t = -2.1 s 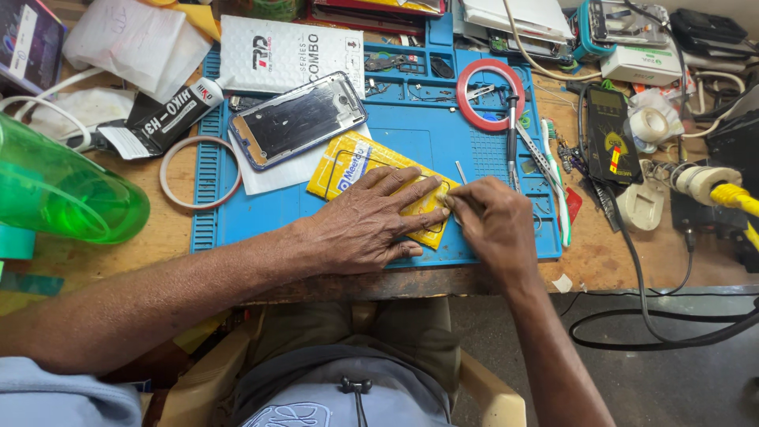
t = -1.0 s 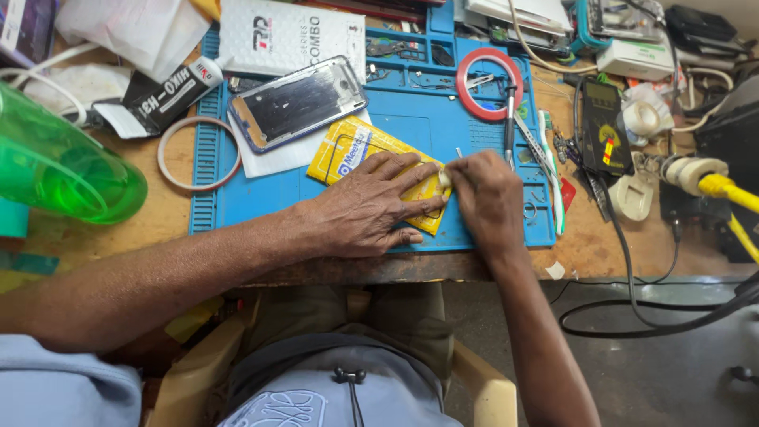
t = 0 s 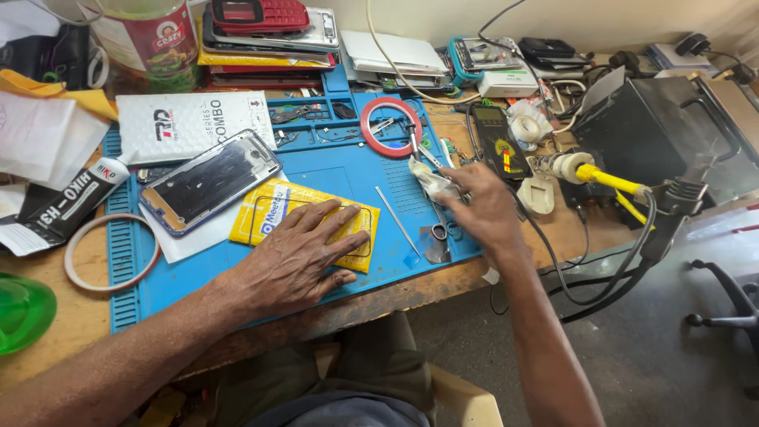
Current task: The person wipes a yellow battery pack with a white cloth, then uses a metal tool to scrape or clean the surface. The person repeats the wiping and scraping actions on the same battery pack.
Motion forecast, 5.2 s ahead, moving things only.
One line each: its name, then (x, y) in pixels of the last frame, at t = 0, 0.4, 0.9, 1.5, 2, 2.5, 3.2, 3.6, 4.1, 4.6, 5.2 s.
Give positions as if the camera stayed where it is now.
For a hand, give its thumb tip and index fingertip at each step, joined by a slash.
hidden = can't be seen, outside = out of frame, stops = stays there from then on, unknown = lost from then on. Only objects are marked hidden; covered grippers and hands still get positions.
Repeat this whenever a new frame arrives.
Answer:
crumpled white cloth: (432, 180) (458, 151) (450, 145) stops
small metal scalpel blade: hidden hidden hidden hidden hidden (361, 262) (368, 218) (363, 216) stops
yellow Meetoo pack: (305, 225) (305, 225) (305, 225) (305, 225) (305, 225) (305, 225) (290, 225) stops
left hand: (354, 280)/(366, 232) (350, 276)/(363, 231) (344, 237)/(340, 212) (331, 223)/(329, 202) (315, 211)/(316, 189) (358, 276)/(345, 267) (351, 288)/(365, 240) (351, 292)/(365, 240) stops
right hand: (443, 195)/(446, 176) (487, 171)/(485, 154) (447, 223)/(448, 204) (416, 154)/(408, 142) (410, 121)/(409, 124) (375, 266)/(370, 252) (372, 221)/(373, 213) stops

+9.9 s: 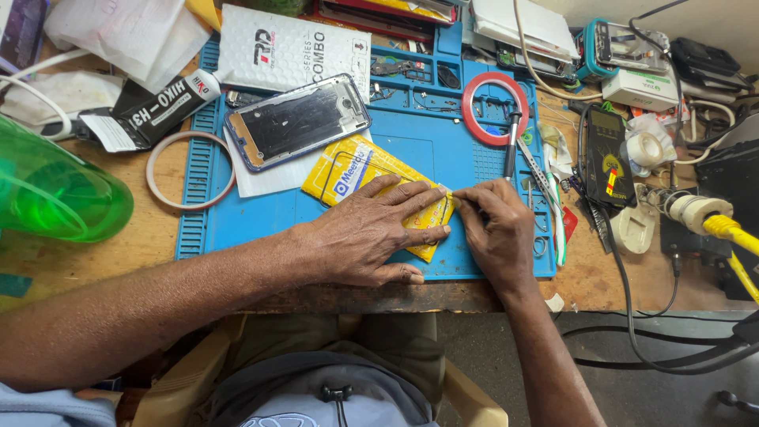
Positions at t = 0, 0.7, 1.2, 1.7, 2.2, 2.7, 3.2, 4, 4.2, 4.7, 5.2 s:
left hand: (418, 284)/(447, 232) (419, 285)/(446, 230) (419, 283)/(446, 231) (417, 284)/(444, 231) (419, 283)/(443, 230) (419, 283)/(444, 228) (418, 281)/(445, 228) (417, 280)/(447, 224) (416, 279)/(446, 225) (416, 280)/(444, 226) (416, 262)/(441, 231)
right hand: (457, 199)/(458, 192) (456, 205)/(459, 199) (456, 206)/(458, 201) (455, 206)/(458, 202) (454, 208)/(457, 203) (453, 209)/(457, 206) (454, 210)/(456, 204) (452, 212)/(454, 204) (453, 209)/(456, 205) (452, 210)/(454, 203) (477, 214)/(479, 210)

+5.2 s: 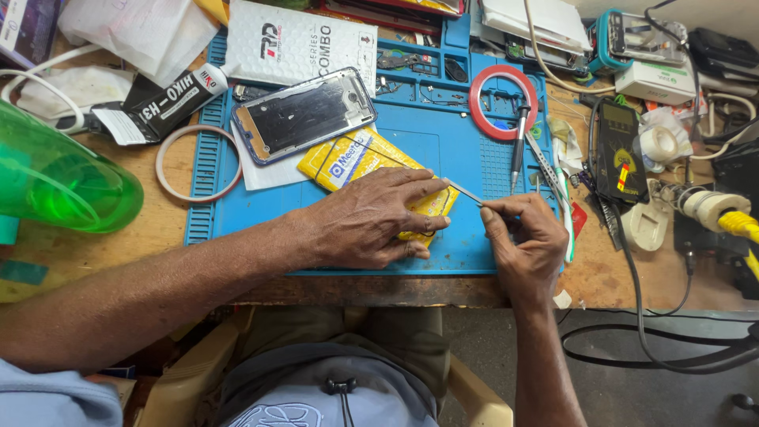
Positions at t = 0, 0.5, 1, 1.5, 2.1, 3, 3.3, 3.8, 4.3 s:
crumpled white cloth: (567, 148) (567, 148) (567, 148) (567, 148) (445, 268) outside outside outside outside
yellow Meetoo pack: (378, 184) (384, 189) (384, 189) (386, 197) stops
left hand: (421, 256)/(446, 225) (420, 264)/(450, 196) (424, 245)/(439, 185) (453, 235)/(478, 191) (435, 309)/(443, 277) (78, 131)/outside outside outside outside
right hand: (483, 209)/(485, 205) (465, 229)/(468, 221) (483, 240)/(486, 231) (604, 185)/(609, 174) (484, 285)/(478, 274) outside outside outside outside

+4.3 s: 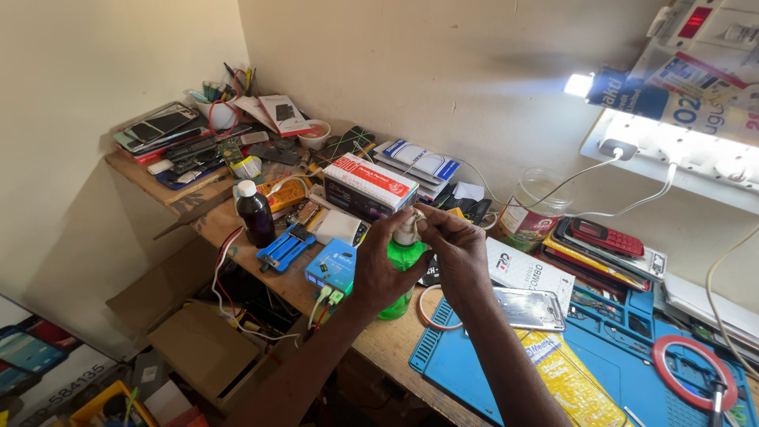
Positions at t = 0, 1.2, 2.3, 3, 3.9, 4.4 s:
crumpled white cloth: (419, 221) (615, 409) hidden outside outside outside
yellow Meetoo pack: (573, 381) (560, 376) (554, 373) (549, 376) (564, 378) (554, 381)
clear phone glass with thin black rim: hidden (561, 382) (556, 372) (555, 372) (549, 372) (536, 368)
left hand: (428, 256)/(407, 214) (577, 422)/(603, 391) (582, 413)/(606, 386) (569, 412)/(594, 380) (560, 400)/(584, 369) (562, 404)/(585, 372)
right hand: (422, 231)/(418, 213) (630, 422)/(628, 403) (606, 408)/(613, 410) outside outside outside

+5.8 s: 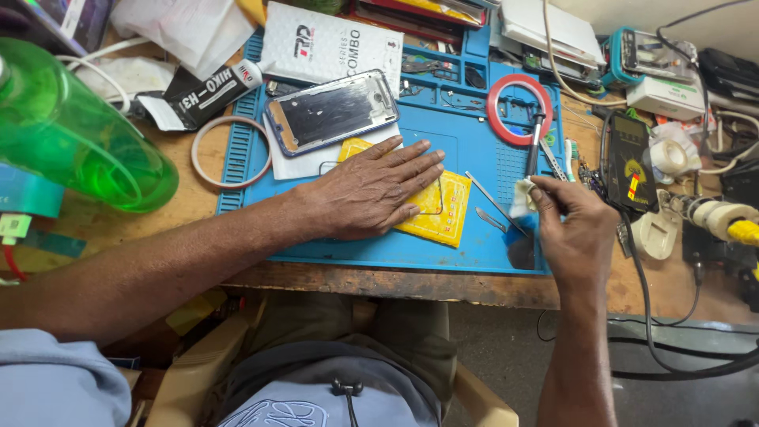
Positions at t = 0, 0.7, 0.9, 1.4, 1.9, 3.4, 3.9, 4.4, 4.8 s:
small metal scalpel blade: (491, 219) (475, 225) (470, 227) (457, 232) (449, 257) (449, 192) stops
left hand: (416, 209)/(438, 164) (423, 188)/(435, 151) (423, 185)/(433, 152) (439, 240)/(440, 222) (442, 225)/(422, 242) (417, 230)/(437, 177) stops
right hand: (531, 189)/(532, 173) (505, 227)/(496, 204) (500, 218)/(498, 202) (468, 248)/(481, 235) (455, 271)/(465, 250) (455, 196)/(462, 192) stops

